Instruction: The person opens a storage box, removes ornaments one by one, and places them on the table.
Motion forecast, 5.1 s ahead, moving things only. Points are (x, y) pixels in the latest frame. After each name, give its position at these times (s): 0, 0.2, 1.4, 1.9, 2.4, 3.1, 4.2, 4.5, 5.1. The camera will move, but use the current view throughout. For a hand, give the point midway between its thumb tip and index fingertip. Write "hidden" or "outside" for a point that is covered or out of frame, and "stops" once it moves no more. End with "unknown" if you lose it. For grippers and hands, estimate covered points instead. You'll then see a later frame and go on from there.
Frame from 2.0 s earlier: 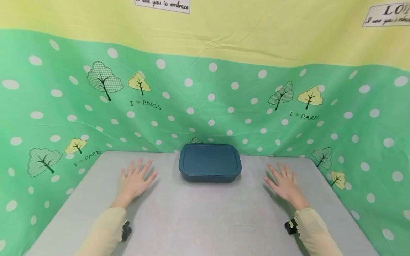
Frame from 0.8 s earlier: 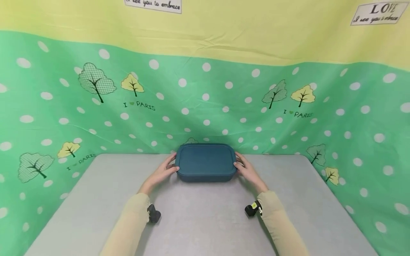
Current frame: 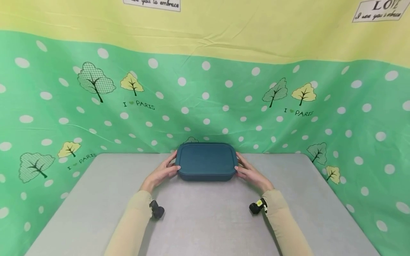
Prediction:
dark teal box lid: (206, 159) (206, 156) (204, 156) (194, 160) (182, 165) (158, 172) (134, 184) (137, 184) (140, 185)
left hand: (175, 160) (175, 159) (170, 158) (159, 163) (145, 168) (122, 176) (95, 186) (97, 190) (98, 190)
right hand: (234, 160) (235, 160) (234, 158) (224, 162) (212, 167) (188, 170) (165, 186) (166, 188) (172, 189)

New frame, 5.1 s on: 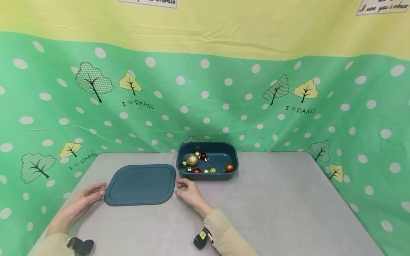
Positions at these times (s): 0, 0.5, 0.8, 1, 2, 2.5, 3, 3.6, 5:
left hand: (99, 190) (103, 182) (110, 177) (119, 173) (170, 162) (180, 159) stops
right hand: (172, 189) (177, 191) (180, 184) (186, 177) (209, 163) (205, 166) (204, 169) (200, 170) (200, 171)

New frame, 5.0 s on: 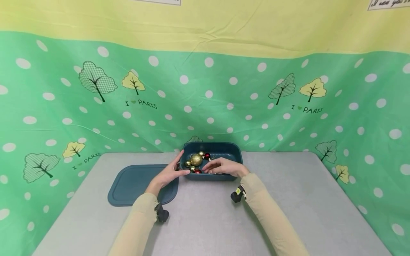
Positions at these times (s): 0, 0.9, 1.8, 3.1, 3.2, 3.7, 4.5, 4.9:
small pale gold ball ornament: hidden (211, 164) (223, 161) (256, 167) (256, 168) (259, 171) stops
right hand: (204, 171) (207, 161) (220, 161) (254, 166) (255, 167) (257, 170) (258, 172) (259, 168)

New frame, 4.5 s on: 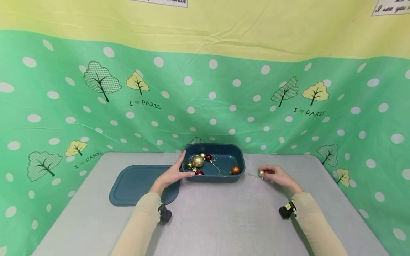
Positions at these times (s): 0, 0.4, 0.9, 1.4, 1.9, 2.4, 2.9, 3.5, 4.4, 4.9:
shiny red ball ornament: (200, 174) (200, 174) (200, 174) (200, 174) (200, 174) (200, 174) (200, 174) (200, 174) (199, 171) (203, 163)
right hand: (260, 173) (261, 170) (254, 165) (240, 163) (225, 165) (213, 165) (204, 169) (196, 174) (196, 171) (200, 164)

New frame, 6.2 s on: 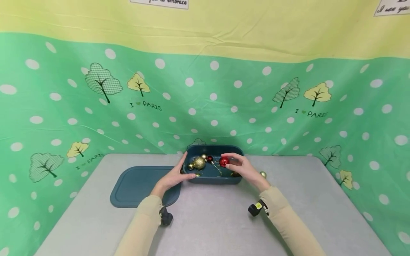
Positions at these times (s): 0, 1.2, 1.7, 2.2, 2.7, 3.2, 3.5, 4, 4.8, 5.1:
shiny red ball ornament: (224, 162) (249, 164) (257, 167) (269, 167) (273, 169) (272, 174) stops
right hand: (221, 161) (248, 163) (257, 167) (270, 167) (274, 168) (272, 172) (271, 173) (271, 173) (275, 170) (273, 168)

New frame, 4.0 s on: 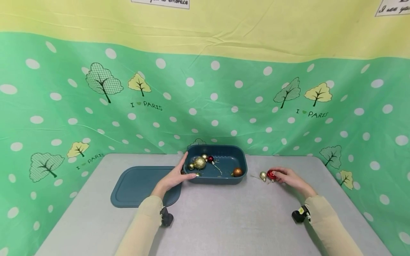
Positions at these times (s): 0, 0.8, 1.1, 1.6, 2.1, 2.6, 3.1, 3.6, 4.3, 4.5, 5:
right hand: (272, 173) (275, 170) (273, 168) (258, 168) (245, 167) (222, 170) (208, 167) (197, 169) (192, 172) (191, 174) (192, 176)

